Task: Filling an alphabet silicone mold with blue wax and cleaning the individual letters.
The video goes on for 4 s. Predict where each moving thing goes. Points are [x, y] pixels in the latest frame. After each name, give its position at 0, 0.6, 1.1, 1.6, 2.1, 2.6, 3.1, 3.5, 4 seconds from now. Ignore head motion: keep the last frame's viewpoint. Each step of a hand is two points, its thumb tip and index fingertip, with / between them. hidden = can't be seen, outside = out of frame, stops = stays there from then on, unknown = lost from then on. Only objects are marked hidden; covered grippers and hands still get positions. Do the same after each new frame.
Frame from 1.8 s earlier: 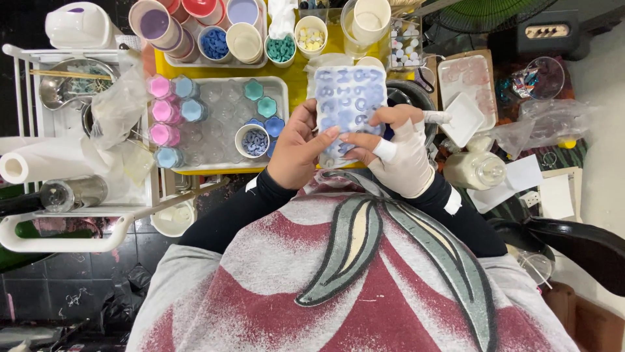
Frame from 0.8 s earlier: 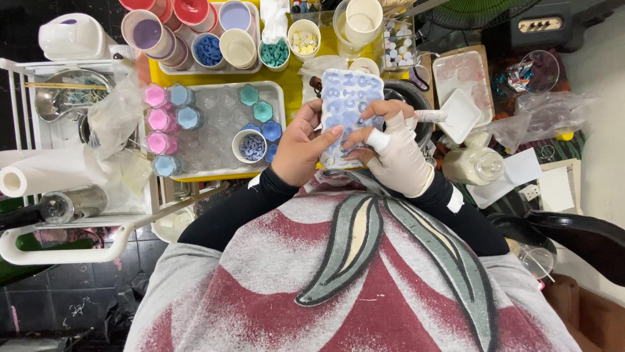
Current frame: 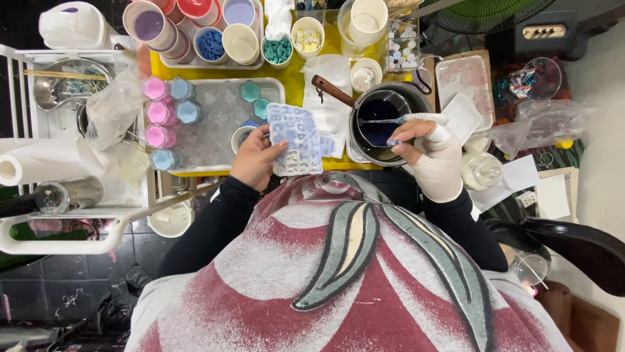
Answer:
alphabet silicone mold with blue wax: [295, 140] [318, 102] [317, 101] [341, 112] stops
small blue wax letter: [393, 143] [399, 152] [387, 146] [368, 154] [373, 158] [371, 156] [366, 148] [354, 140] [356, 145]
left hand: [283, 142]/[279, 126] [311, 103]/[300, 89] [305, 99]/[287, 81] [356, 139]/[370, 151] [365, 156]/[374, 157] [365, 155]/[377, 154] [358, 146]/[369, 141] [347, 139]/[356, 130] [348, 145]/[356, 133]
right hand: [393, 149]/[404, 141] [401, 158]/[407, 152] [389, 152]/[394, 145] [372, 154]/[381, 154] [374, 160]/[375, 164] [369, 159]/[380, 163] [390, 150]/[401, 149] [388, 139]/[387, 130] [392, 137]/[399, 124]

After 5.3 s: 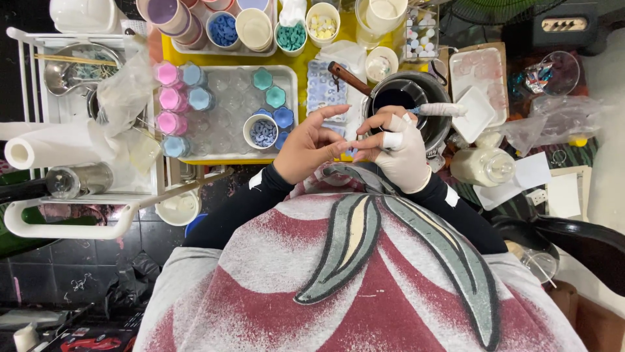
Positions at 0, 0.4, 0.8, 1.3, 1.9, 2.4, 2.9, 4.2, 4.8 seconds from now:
alphabet silicone mold with blue wax: [327, 91] [327, 91] [327, 91] [327, 91] [327, 91] [327, 91] [327, 91] [327, 91] [291, 73]
left hand: [344, 146]/[346, 110] [347, 142]/[349, 111] [346, 143]/[350, 111] [345, 138]/[346, 112] [348, 141]/[349, 115] [350, 145]/[352, 119] [335, 146]/[337, 123] [314, 119]/[302, 99] [297, 96]/[276, 81]
right hand: [353, 164]/[354, 145] [355, 159]/[360, 141] [359, 149]/[360, 141] [354, 147]/[358, 138] [354, 152]/[359, 136] [359, 148]/[359, 138] [354, 149]/[356, 139] [374, 143]/[377, 144] [381, 149]/[385, 151]

